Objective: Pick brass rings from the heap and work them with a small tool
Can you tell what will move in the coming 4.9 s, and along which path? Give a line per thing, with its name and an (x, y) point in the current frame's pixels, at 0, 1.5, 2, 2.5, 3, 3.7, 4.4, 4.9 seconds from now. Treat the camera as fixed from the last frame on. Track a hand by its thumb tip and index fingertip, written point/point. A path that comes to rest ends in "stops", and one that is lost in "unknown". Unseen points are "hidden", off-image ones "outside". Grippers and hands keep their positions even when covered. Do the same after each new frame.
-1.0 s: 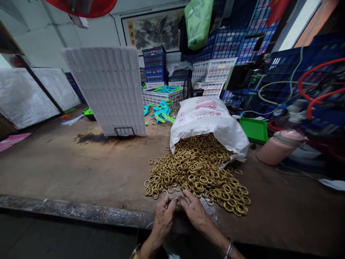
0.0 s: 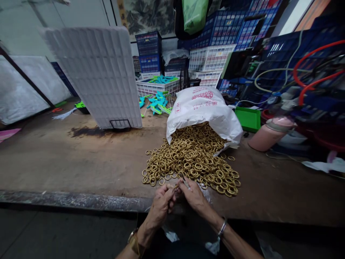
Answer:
small knife with white-wrapped handle: (186, 183) (170, 177) (178, 174) (187, 177) (188, 180) (181, 188) (182, 186) (185, 185)
left hand: (174, 187)/(173, 193) (159, 190)/(162, 193) (159, 187)/(161, 192) (176, 183)/(177, 185) (177, 181)/(177, 187) (175, 181)/(174, 180) (175, 181)/(175, 184) (179, 190)/(178, 192)
right hand: (179, 183)/(179, 189) (174, 178)/(171, 176) (175, 175)/(175, 178) (179, 180)/(183, 189) (181, 180)/(181, 186) (178, 189)/(175, 180) (178, 184)/(177, 182) (179, 183)/(181, 190)

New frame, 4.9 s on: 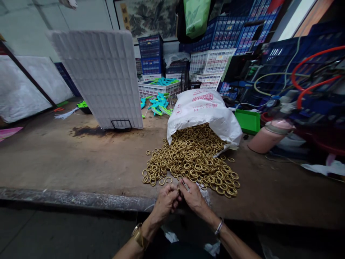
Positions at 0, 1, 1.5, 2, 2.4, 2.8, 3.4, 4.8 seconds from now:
small knife with white-wrapped handle: (185, 185) (179, 190) (182, 183) (181, 185) (180, 186) (179, 189) (181, 186) (167, 180)
left hand: (179, 189)/(178, 192) (177, 188)/(174, 193) (171, 189)/(171, 193) (169, 186)/(171, 191) (170, 189)/(169, 192) (170, 191)/(170, 193) (171, 195)/(171, 196) unknown
right hand: (179, 182)/(181, 189) (188, 197)/(180, 191) (179, 183)/(179, 191) unknown

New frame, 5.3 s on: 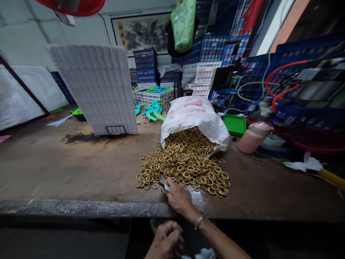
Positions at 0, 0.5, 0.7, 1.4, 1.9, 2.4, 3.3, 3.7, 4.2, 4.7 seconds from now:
small knife with white-wrapped handle: (165, 187) (181, 199) (181, 194) (184, 198) (175, 206) (183, 187) (183, 198) (179, 196) (174, 200) (176, 193)
brass ring: (163, 190) (173, 201) (173, 202) (175, 202) (171, 203) (172, 205) hidden hidden hidden hidden
left hand: (178, 221)/(179, 227) (173, 198)/(172, 210) (173, 199)/(174, 209) (173, 200)/(174, 208) (173, 200)/(172, 208) (171, 203)/(173, 208) (173, 198)/(174, 206) (172, 197)/(172, 206) (168, 197)/(168, 202) (170, 202)/(169, 207)
right hand: (170, 191)/(167, 188) (175, 197)/(176, 201) (175, 194)/(175, 201) (180, 198)/(179, 205) (182, 214)/(175, 212) (187, 190)/(185, 189) (176, 196)/(177, 200) (173, 196)/(173, 202) (177, 204)/(173, 205) (182, 199)/(178, 197)

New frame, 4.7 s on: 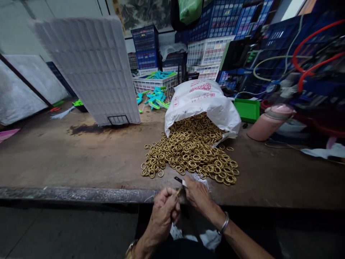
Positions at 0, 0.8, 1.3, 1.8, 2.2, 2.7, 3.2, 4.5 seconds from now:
small knife with white-wrapped handle: (181, 181) (182, 175) (182, 187) (186, 184) (184, 181) (184, 183) (184, 186) (182, 173)
left hand: (176, 191)/(175, 196) (171, 185)/(172, 191) (178, 184)/(177, 189) (178, 188)/(176, 194) (178, 186)/(177, 192) (176, 185)/(176, 193) (174, 185)/(174, 190) (167, 184)/(167, 187)
right hand: (187, 188)/(183, 185) (188, 179)/(185, 177) (187, 190)/(182, 187) (181, 182)/(180, 186) (178, 181)/(180, 189) (177, 182)/(177, 189) (183, 187)/(182, 192) (181, 175)/(179, 175)

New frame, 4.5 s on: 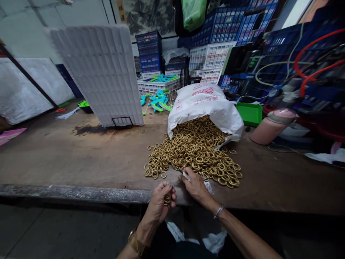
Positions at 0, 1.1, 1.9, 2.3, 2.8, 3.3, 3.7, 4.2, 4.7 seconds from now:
small knife with white-wrapped handle: (185, 175) (188, 181) (179, 189) (186, 174) (184, 171) (188, 182) (187, 183) (187, 180) (186, 185)
brass ring: (181, 178) (179, 189) (175, 189) hidden hidden hidden hidden hidden hidden
left hand: (171, 185)/(171, 187) (178, 187)/(180, 197) (177, 186)/(176, 193) (174, 187)/(177, 194) (169, 187)/(171, 193) (180, 191)/(184, 188) (180, 191)/(182, 193) (179, 187)/(181, 196) (177, 186)/(176, 193)
right hand: (184, 176)/(182, 177) (180, 183)/(180, 191) (187, 196)/(179, 192) (191, 179)/(187, 175) (189, 174)/(187, 174) (181, 189)/(182, 193) (179, 185)/(181, 192) (180, 182)/(181, 195) (181, 186)/(181, 193)

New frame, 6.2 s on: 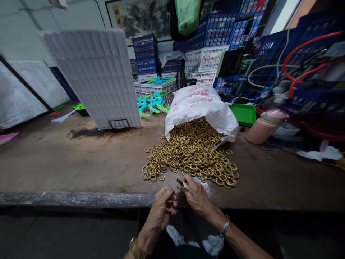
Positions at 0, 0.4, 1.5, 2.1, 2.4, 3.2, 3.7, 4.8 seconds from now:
small knife with white-wrapped handle: (184, 185) (182, 187) (177, 191) (170, 178) (163, 173) (176, 184) (180, 185) (182, 183)
handful of brass rings: (169, 206) hidden hidden (166, 212) (160, 212) hidden hidden hidden
brass ring: (180, 186) (175, 191) (172, 191) (170, 194) hidden hidden hidden hidden
left hand: (171, 188)/(172, 193) (175, 188)/(176, 197) (174, 188)/(174, 194) (168, 193)/(171, 201) (163, 195)/(164, 196) (169, 186)/(170, 192) (173, 186)/(172, 192) (170, 190)/(171, 197)
right hand: (186, 188)/(182, 184) (176, 187)/(177, 193) (183, 198)/(178, 196) (176, 181)/(172, 179) (165, 175)/(165, 174) (176, 186)/(173, 187) (174, 184)/(175, 190) (174, 186)/(174, 190)

